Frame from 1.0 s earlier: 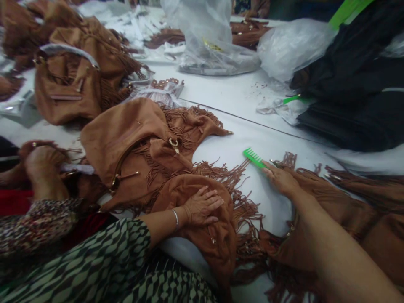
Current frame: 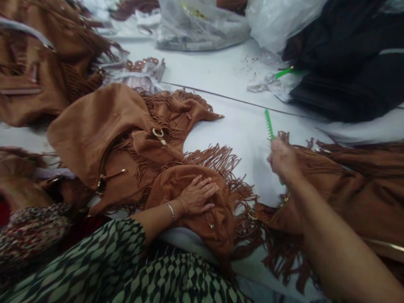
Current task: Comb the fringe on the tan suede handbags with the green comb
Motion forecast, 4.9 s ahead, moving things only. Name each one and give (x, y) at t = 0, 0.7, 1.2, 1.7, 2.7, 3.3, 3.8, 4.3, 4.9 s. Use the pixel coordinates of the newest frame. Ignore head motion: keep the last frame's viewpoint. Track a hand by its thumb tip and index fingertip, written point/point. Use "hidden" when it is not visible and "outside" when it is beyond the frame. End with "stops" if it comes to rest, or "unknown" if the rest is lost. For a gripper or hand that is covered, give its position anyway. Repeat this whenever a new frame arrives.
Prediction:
green wide-tooth comb: (271, 132) (251, 164) (228, 187) (242, 178) (272, 157) (251, 195) (234, 225) (239, 235) (245, 246)
left hand: (214, 207)/(217, 189) (214, 206)/(217, 189) (214, 207)/(217, 189) (213, 205)/(216, 189) (204, 196)/(205, 196) (203, 196)/(203, 196) (203, 192)/(201, 193) stops
right hand: (271, 146)/(266, 146) (250, 172)/(254, 166) (233, 197)/(229, 186) unknown

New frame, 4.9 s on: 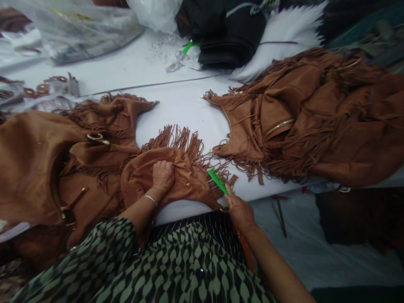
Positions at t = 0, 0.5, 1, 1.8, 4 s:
green wide-tooth comb: (220, 183) (246, 174) (237, 177) (232, 186) (206, 184)
left hand: (171, 168)/(171, 169) (172, 168)/(171, 169) (235, 193)/(230, 186) (217, 198)/(219, 183) (186, 187)/(191, 183)
right hand: (226, 197)/(225, 187) (251, 184)/(251, 175) (244, 191)/(245, 180) (239, 203)/(237, 189) (210, 196)/(206, 195)

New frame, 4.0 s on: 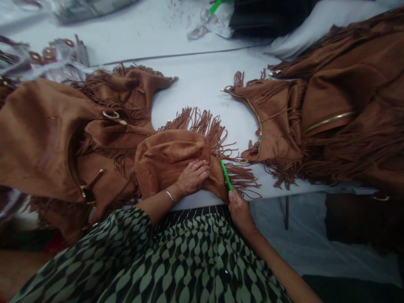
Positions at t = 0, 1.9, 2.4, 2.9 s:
tan suede fringed handbag: (179, 164) (184, 166) (201, 155) (227, 138)
left hand: (204, 177)/(209, 174) (179, 180)/(179, 178) unknown

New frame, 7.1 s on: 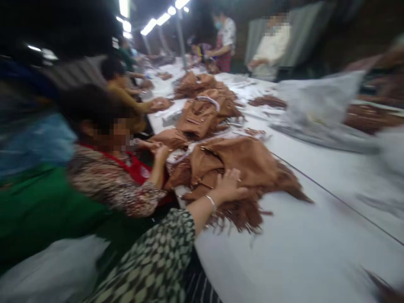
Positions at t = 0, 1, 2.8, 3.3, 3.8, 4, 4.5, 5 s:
tan suede fringed handbag: (237, 168) (230, 162) stops
tan suede fringed handbag: hidden hidden outside outside outside outside (288, 302) (288, 288)

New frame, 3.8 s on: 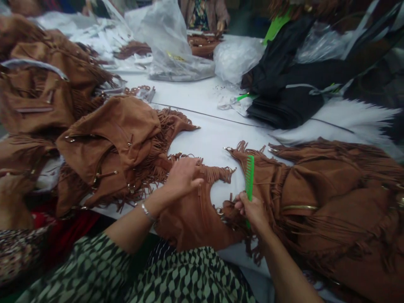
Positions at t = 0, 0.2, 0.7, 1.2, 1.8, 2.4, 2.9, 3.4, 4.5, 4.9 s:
green wide-tooth comb: (250, 183) (244, 173) (235, 191) stops
tan suede fringed handbag: (193, 210) (198, 205) (198, 192) (194, 186) (196, 191) (193, 192) (192, 204) (196, 208) stops
left hand: (200, 181)/(200, 164) (219, 184)/(225, 169) (220, 169)/(218, 166) (205, 143)/(204, 150) (227, 161)/(230, 160) (230, 157)/(229, 158) (221, 166)/(220, 167) (221, 173)/(220, 174) (226, 182)/(223, 183) (223, 183)/(221, 186)
right hand: (240, 192)/(235, 198) (246, 186)/(246, 185) (244, 173)/(243, 176) (227, 151)/(230, 158) (234, 156)/(231, 159) (231, 161)/(228, 155) (228, 167)/(228, 163) (227, 171)/(226, 171) (231, 182)/(228, 184) (231, 184)/(233, 189)

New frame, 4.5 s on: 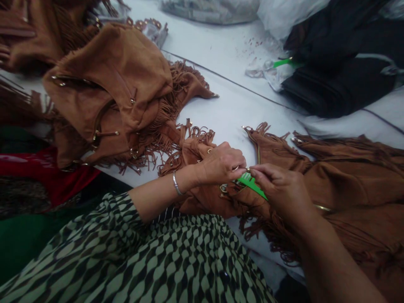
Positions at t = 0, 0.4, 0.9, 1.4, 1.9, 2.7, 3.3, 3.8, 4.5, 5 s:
left hand: (246, 169)/(241, 170) (242, 170)/(238, 172) (245, 164)/(240, 165) (242, 170)/(232, 172) (240, 177)/(232, 178) (238, 181)/(231, 182) (237, 183)/(230, 184) (240, 173)/(234, 176) (243, 165)/(239, 169) (241, 161)/(237, 166)
right hand: (254, 171)/(248, 172) (252, 172)/(251, 178) (255, 162)/(256, 169) (251, 169)/(249, 172) (242, 173)/(244, 176) (240, 174)/(242, 179) (237, 174)/(241, 181) (241, 174)/(243, 179) (251, 168)/(248, 169) (249, 164)/(247, 167)

